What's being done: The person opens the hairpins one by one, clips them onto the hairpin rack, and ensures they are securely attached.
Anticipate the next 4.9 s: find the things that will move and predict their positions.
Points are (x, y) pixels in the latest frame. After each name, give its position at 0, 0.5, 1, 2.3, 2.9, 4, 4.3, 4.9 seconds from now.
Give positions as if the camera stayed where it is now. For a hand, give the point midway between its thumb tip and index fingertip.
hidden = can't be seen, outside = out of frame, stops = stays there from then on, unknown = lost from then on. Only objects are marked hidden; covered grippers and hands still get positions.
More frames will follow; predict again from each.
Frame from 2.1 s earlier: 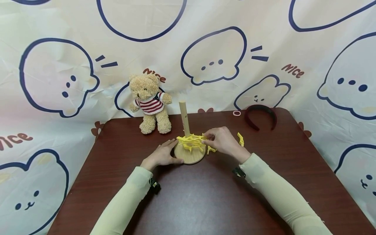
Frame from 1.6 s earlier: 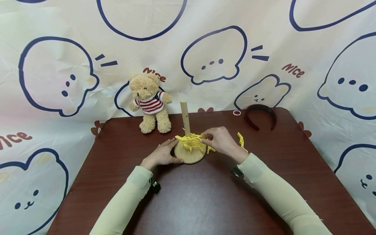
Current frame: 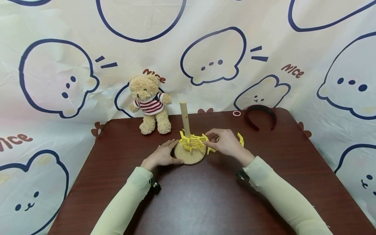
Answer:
yellow branch-shaped hair clip: (241, 140) (241, 140) (241, 140) (242, 142) (243, 142) (240, 137) (236, 135) (227, 133)
right hand: (201, 140) (211, 140) (223, 141) (239, 151) (245, 150) (244, 144) (241, 142) (232, 140)

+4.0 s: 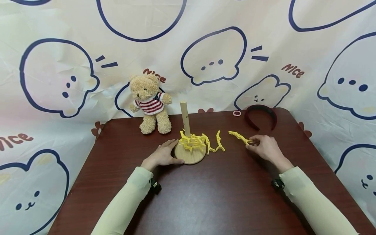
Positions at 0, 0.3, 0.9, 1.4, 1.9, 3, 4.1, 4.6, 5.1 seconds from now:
yellow branch-shaped hair clip: (240, 137) (236, 135) (227, 133) (218, 132) (210, 132) (196, 132) (188, 130) stops
right hand: (244, 144) (241, 142) (232, 140) (225, 140) (217, 140) (203, 138) (196, 135) stops

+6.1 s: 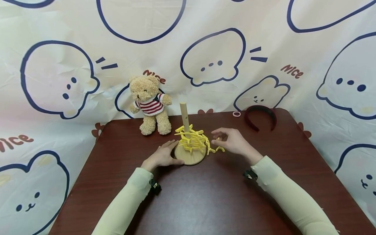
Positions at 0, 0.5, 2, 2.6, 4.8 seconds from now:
yellow branch-shaped hair clip: (219, 144) (219, 144) (219, 141) (219, 140) (211, 126)
right hand: (208, 139) (214, 144) (221, 149) (223, 146) (219, 129)

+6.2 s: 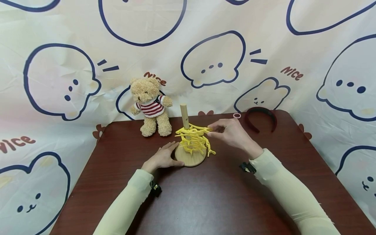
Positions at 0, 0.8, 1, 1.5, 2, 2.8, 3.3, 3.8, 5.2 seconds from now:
yellow branch-shaped hair clip: (196, 130) (189, 129) stops
right hand: (205, 132) (198, 130) (198, 130) (197, 130) (196, 130) (201, 130) (208, 137) (209, 148) (210, 149)

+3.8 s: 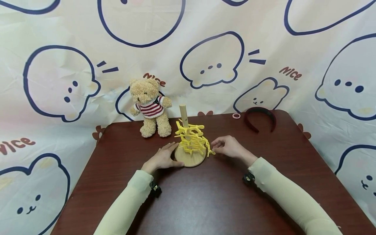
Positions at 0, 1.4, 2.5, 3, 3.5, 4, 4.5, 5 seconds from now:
yellow branch-shaped hair clip: (208, 146) (208, 144) (210, 141) (209, 136) (212, 128) (213, 122) (211, 118) (207, 118)
right hand: (208, 148) (209, 149) (213, 147) (215, 141) (217, 134) (218, 127) (218, 124) (216, 125)

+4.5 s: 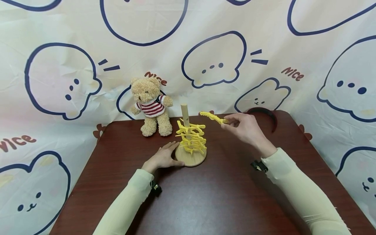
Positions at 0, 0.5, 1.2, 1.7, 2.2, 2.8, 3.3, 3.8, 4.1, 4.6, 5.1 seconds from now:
yellow branch-shaped hair clip: (213, 117) (209, 118) (200, 121) (196, 120) (191, 121) (189, 121) stops
right hand: (219, 124) (217, 125) (209, 127) (204, 127) (199, 126) (197, 125) stops

